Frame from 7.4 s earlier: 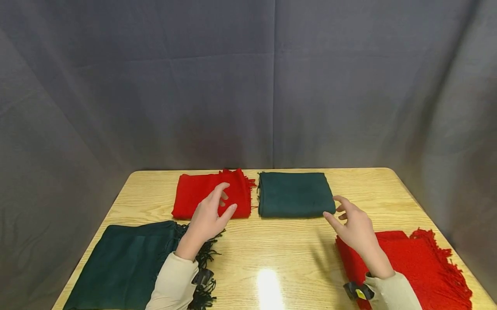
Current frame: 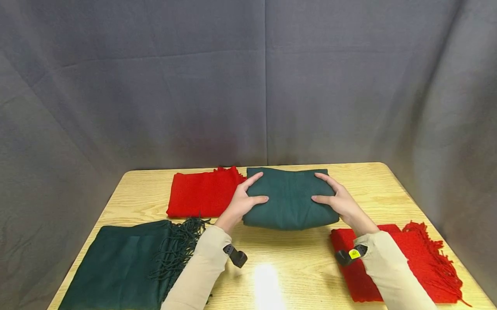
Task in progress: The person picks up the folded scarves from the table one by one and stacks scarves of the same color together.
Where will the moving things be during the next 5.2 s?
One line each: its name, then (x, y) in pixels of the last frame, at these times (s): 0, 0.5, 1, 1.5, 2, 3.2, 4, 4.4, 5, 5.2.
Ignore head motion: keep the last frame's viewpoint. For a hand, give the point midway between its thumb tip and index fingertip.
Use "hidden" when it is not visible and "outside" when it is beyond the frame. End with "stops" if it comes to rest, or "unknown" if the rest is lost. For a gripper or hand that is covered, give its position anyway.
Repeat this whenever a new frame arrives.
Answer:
dark green folded scarf: (289, 199) (288, 205) (284, 212) (278, 223) (268, 237) (267, 259) stops
left hand: (266, 183) (262, 188) (257, 194) (249, 205) (240, 221) (241, 238) (229, 236) (220, 239) (198, 237) (191, 236)
right hand: (310, 183) (310, 188) (310, 194) (307, 203) (300, 215) (292, 235) (299, 236) (301, 236) (281, 235) (269, 236)

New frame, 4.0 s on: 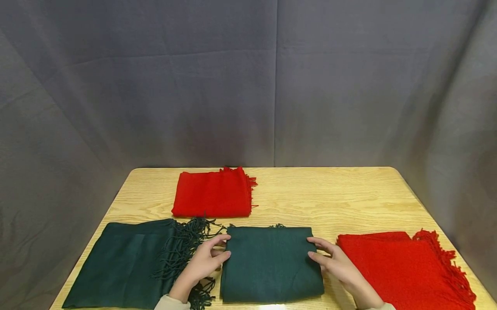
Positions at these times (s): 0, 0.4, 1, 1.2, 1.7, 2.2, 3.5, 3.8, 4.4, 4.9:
left hand: (234, 238) (225, 240) (203, 238) (196, 236) (182, 236) (161, 232) (123, 228) (120, 228) (113, 237) (118, 236)
right hand: (305, 240) (306, 240) (286, 238) (274, 240) (249, 242) (226, 243) (193, 243) (190, 241) (184, 242) (179, 240)

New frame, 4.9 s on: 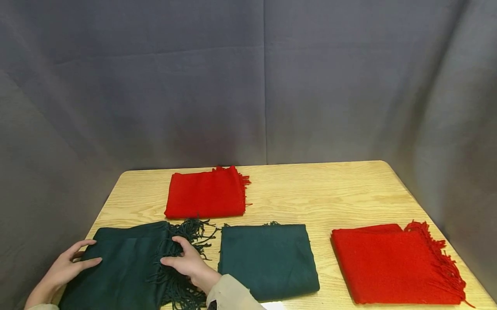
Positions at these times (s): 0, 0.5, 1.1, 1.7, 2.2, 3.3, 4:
dark green scarf with long fringe: (126, 267) (126, 267) (124, 268) (124, 268) (124, 267) (133, 256) (144, 244)
left hand: (109, 241) (111, 243) (113, 246) (112, 247) (112, 244) (116, 233) (122, 224)
right hand: (172, 242) (165, 245) (157, 258) (162, 261) (162, 259) (170, 247) (182, 231)

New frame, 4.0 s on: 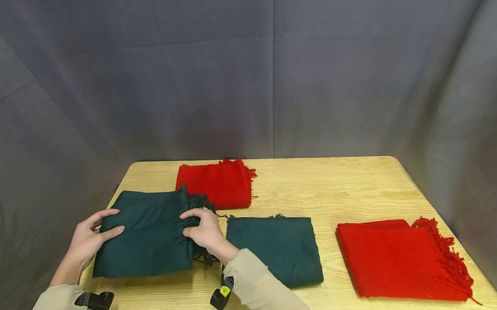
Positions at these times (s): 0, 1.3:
dark green scarf with long fringe: (154, 232) (184, 216)
left hand: (132, 213) (152, 202)
right hand: (189, 221) (217, 200)

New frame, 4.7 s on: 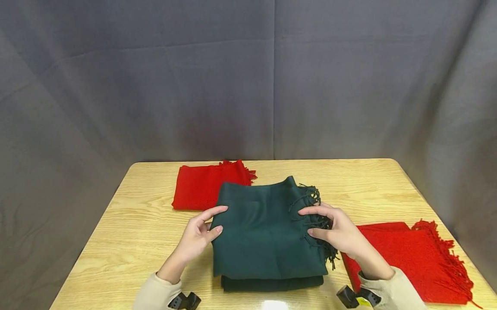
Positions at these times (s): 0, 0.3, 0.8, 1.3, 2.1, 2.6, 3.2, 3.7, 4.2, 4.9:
dark green scarf with long fringe: (269, 230) (270, 235) (270, 242) (271, 246) stops
left hand: (228, 215) (231, 219) (233, 225) (232, 228) (229, 232) (226, 235) (233, 237) (242, 237) (245, 235) (249, 237)
right hand: (301, 219) (302, 223) (303, 229) (301, 236) (303, 239) (311, 234) (307, 235) (301, 238) (295, 234) (293, 238)

